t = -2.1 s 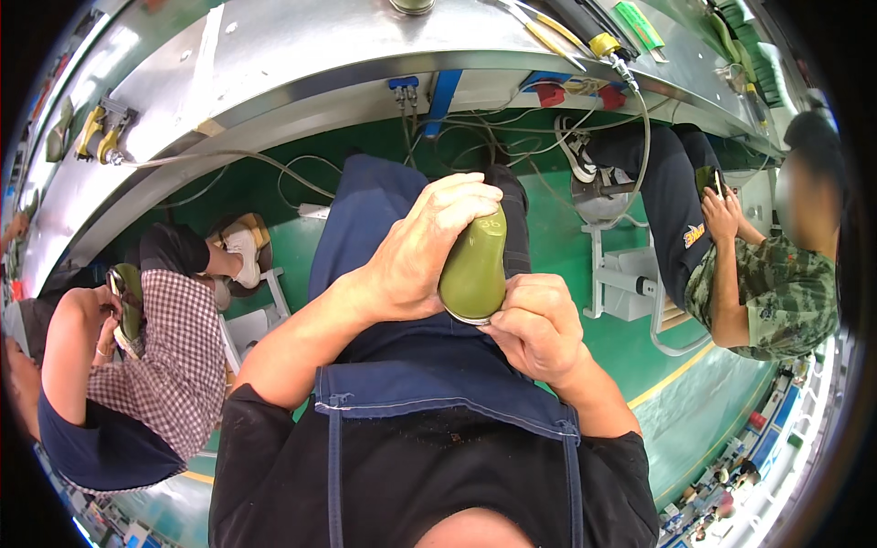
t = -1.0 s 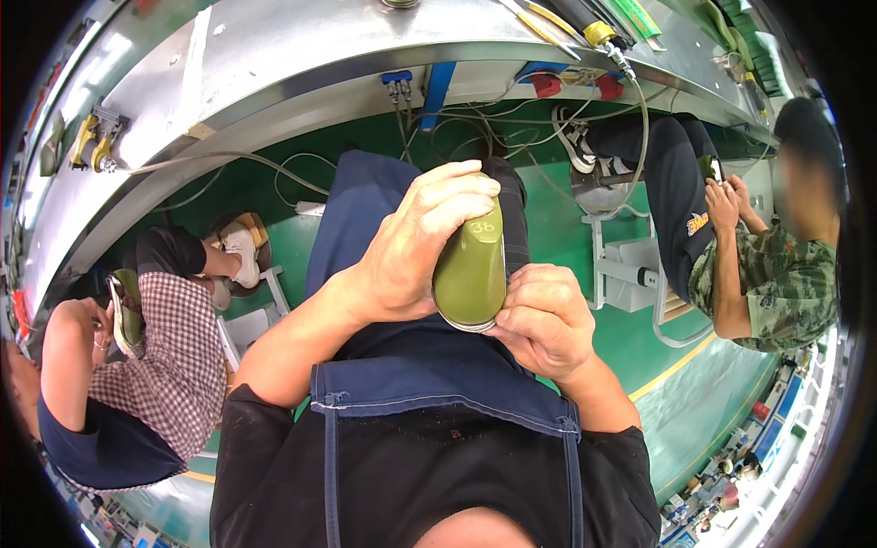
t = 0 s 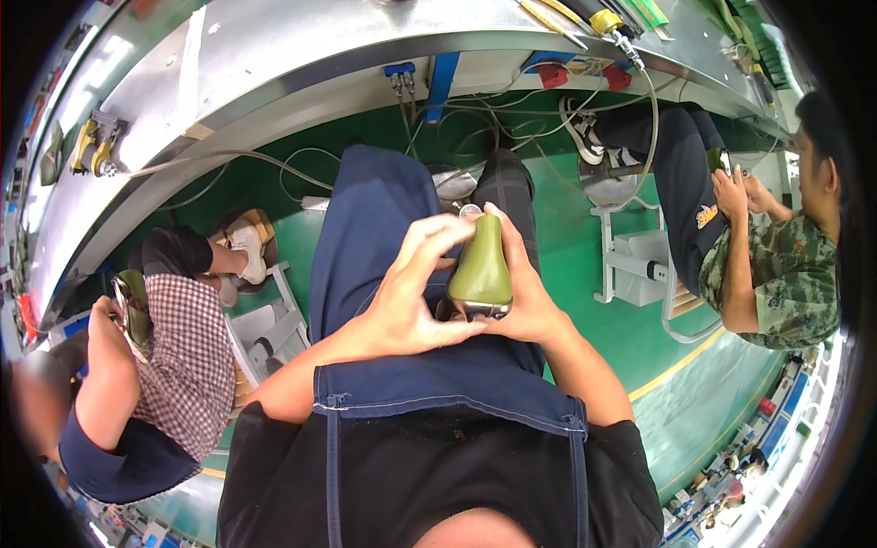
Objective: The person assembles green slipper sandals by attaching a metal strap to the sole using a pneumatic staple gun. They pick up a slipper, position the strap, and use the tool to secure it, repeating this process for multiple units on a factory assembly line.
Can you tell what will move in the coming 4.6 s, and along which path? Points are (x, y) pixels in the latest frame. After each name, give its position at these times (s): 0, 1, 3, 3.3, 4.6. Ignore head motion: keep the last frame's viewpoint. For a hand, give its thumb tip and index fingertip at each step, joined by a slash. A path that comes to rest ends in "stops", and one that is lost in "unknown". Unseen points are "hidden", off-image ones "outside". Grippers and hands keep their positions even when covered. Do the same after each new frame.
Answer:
green sandal on last with metallic strap: (481, 267) (465, 286) (202, 148) (114, 50) (132, 19)
left hand: (480, 326)/(472, 235) (455, 338)/(442, 319) (264, 193)/(326, 109) (174, 44)/(177, 29) (157, 19)/(143, 44)
right hand: (457, 321)/(491, 203) (443, 333)/(468, 222) (397, 86)/(354, 9) outside outside

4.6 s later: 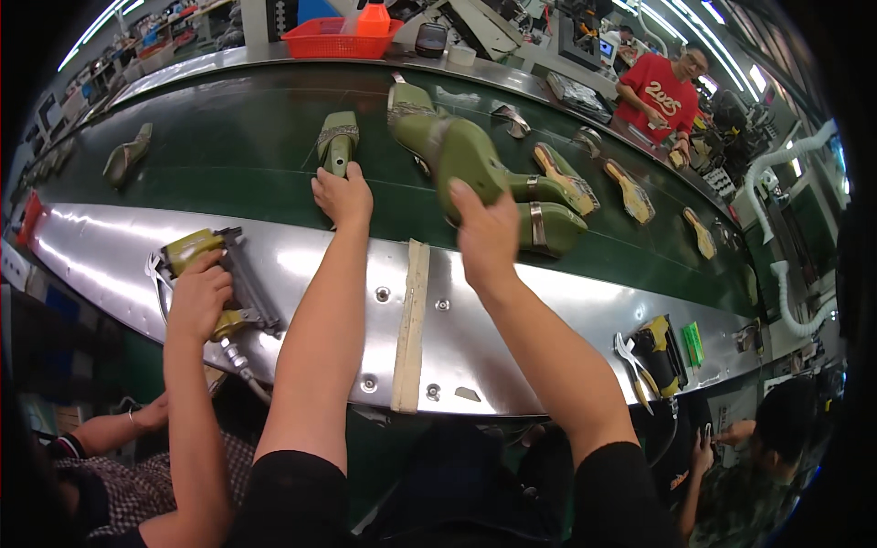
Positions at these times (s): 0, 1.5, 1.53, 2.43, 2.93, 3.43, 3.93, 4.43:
green sandal on last with metallic strap: (337, 142) (311, 148) stops
green sandal on last with metallic strap: (447, 148) (354, 147) stops
green sandal on last with glitter band: (566, 178) (590, 199) (589, 200) (512, 316) stops
green sandal on last with glitter band: (629, 190) (629, 190) (629, 190) (629, 190) (604, 182) (611, 197) (640, 244) (593, 300)
left hand: (349, 162)/(315, 169) (450, 198)/(445, 166) (453, 200)/(447, 167) (524, 299)/(533, 268) (501, 270)/(505, 248) (502, 266)/(508, 248) (507, 253)/(505, 237) (517, 259)/(515, 240)
right hand: (453, 187)/(471, 162) (610, 220)/(595, 222) (609, 228)/(594, 228) (580, 239)/(569, 209) (613, 203)/(634, 192) (620, 202)/(610, 206) (674, 256)/(628, 227) (608, 331)/(610, 306)

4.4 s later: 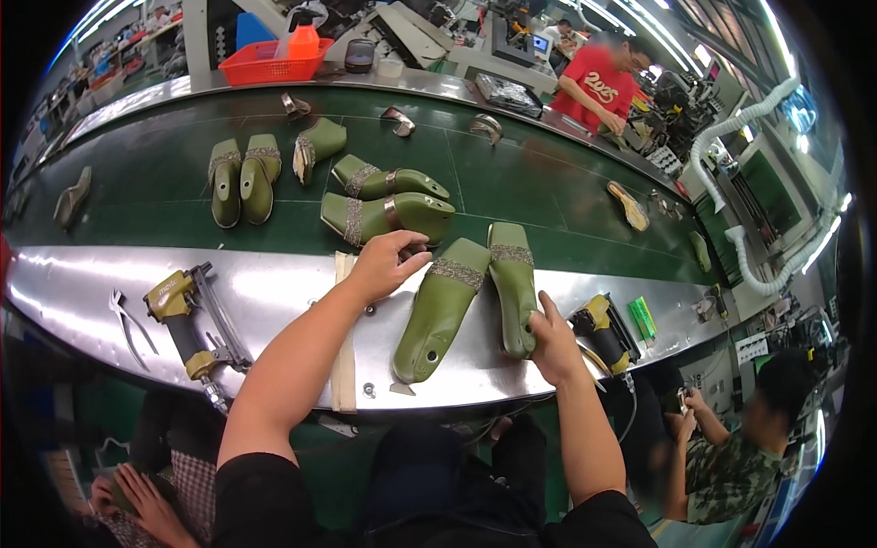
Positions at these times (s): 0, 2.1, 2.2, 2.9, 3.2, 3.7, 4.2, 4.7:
green sandal on last with glitter band: (513, 288) (450, 301) stops
metallic loop strap: (397, 122) (386, 125) (388, 125) (475, 124) (450, 126) (494, 206) (322, 301) (370, 386)
metallic loop strap: (486, 129) (486, 129) (486, 129) (486, 128) (466, 135) (559, 159) (508, 295) (543, 439)
left hand: (426, 257)/(424, 239) (410, 218)/(415, 224) (411, 218)/(416, 224) (423, 228)/(427, 224) (420, 226)/(425, 223) (424, 199)/(409, 161) (311, 278)/(292, 260) (401, 369)/(399, 344)
right hand: (528, 316)/(534, 292) (390, 151)/(406, 128) (395, 148)/(409, 126) (482, 123)/(486, 131) (467, 132)/(465, 140) (536, 184)/(511, 192) (511, 302)/(507, 331) (568, 414)/(551, 414)

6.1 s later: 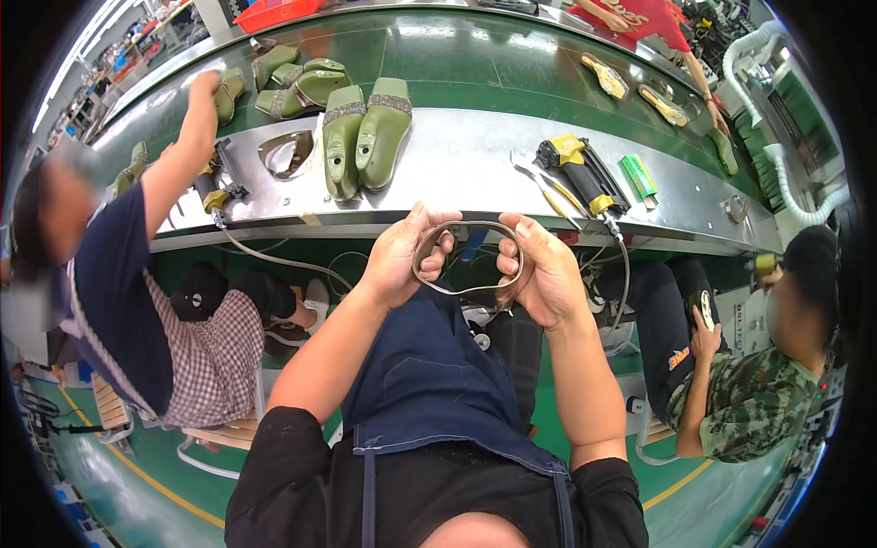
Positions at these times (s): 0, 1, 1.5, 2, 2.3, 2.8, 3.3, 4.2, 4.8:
green sandal on last with glitter band: (343, 141) (340, 138) (324, 122) (467, 155) (478, 154) (478, 167) (483, 164) (511, 205) (493, 388)
metallic loop strap: (469, 256) (504, 245) (508, 261) (523, 246) (528, 244) (510, 176) (496, 171) (515, 227) (511, 380)
left hand: (414, 202)/(456, 217) (363, 162)/(326, 146) (331, 122)/(323, 114) (481, 172)/(451, 147) (483, 180)/(462, 156) (477, 160)/(502, 147) (483, 177)/(488, 148) (487, 256)/(513, 184) (488, 413)/(491, 363)
right hand: (521, 225)/(505, 219) (542, 236)/(526, 226) (542, 251)/(530, 240) (559, 238)/(545, 225) (554, 230)/(539, 218) (512, 154)/(497, 152) (472, 226)/(478, 216) (519, 236)/(518, 207) (534, 384)/(514, 375)

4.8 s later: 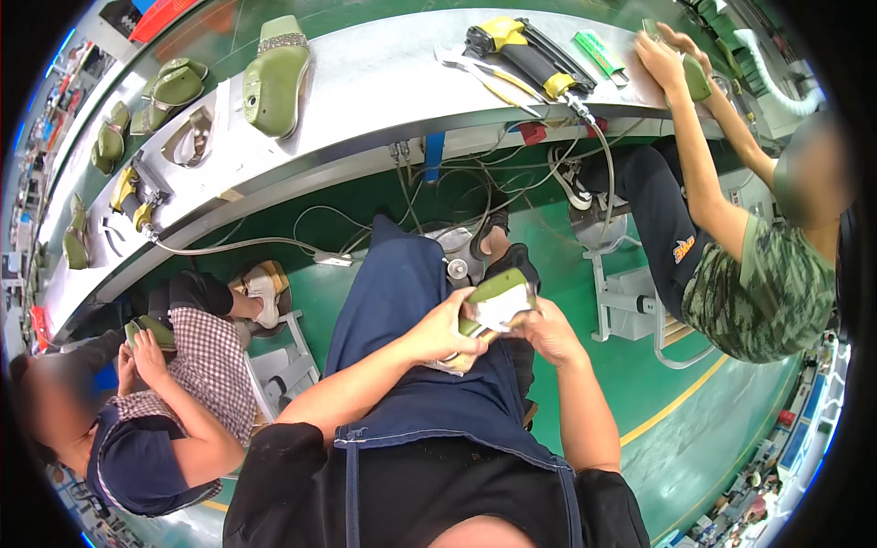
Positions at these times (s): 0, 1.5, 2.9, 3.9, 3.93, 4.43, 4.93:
green sandal on last with glitter band: (482, 318) (452, 306) stops
metallic loop strap: (502, 304) (450, 251) (453, 248) (464, 237) stops
left hand: (482, 348)/(475, 289) (333, 320)/(327, 312) (325, 446)/(328, 449) (455, 248)/(455, 236) (455, 248)/(456, 235) (450, 251)/(455, 237) (455, 246)/(456, 238)
right hand: (525, 307)/(502, 298) (463, 253)/(465, 239) (464, 254)/(466, 238) (466, 253)/(469, 237) stops

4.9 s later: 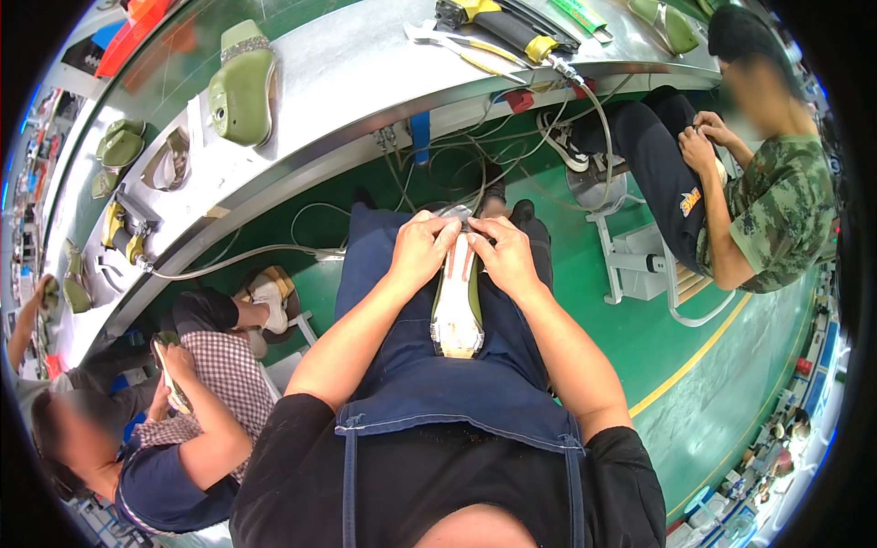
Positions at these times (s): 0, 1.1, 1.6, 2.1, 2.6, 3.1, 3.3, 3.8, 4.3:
yellow-handled pliers: (467, 49) (467, 49) (467, 49) (467, 49) (467, 49) (500, 133) (509, 258) (507, 283) (504, 282)
left hand: (455, 228)/(455, 220) (457, 229)/(456, 218) (472, 311)/(469, 281) (471, 310)/(465, 286) (474, 307)/(454, 263) (474, 303)/(447, 253) stops
right hand: (472, 236)/(473, 222) (469, 229)/(472, 225) (454, 291)/(452, 289) (459, 296)/(460, 298) (454, 76)/(472, 32) (488, 160)/(493, 144) (496, 268)/(499, 253) (502, 294)/(503, 279) (501, 297)/(503, 279)

